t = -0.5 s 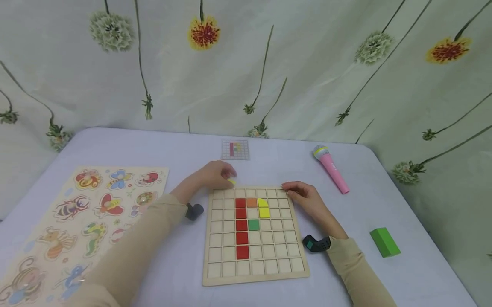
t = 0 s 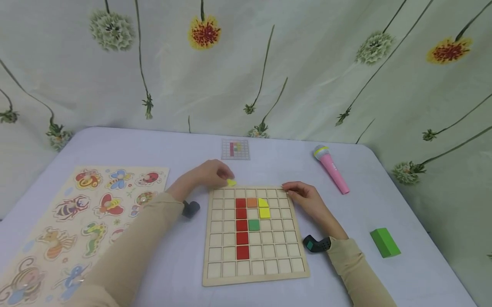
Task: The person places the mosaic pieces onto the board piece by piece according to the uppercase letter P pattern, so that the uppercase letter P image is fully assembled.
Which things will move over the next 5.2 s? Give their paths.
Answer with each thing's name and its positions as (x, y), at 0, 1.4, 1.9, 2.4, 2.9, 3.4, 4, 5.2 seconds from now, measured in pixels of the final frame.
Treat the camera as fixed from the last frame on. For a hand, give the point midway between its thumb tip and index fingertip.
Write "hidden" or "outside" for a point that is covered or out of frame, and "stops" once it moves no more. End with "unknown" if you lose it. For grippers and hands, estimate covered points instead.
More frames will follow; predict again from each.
yellow mosaic piece: (231, 182) (229, 181) (249, 182) (268, 221) (266, 225) stops
left hand: (221, 180) (219, 182) (238, 182) (257, 218) (254, 221) (261, 228) (258, 225) (235, 203)

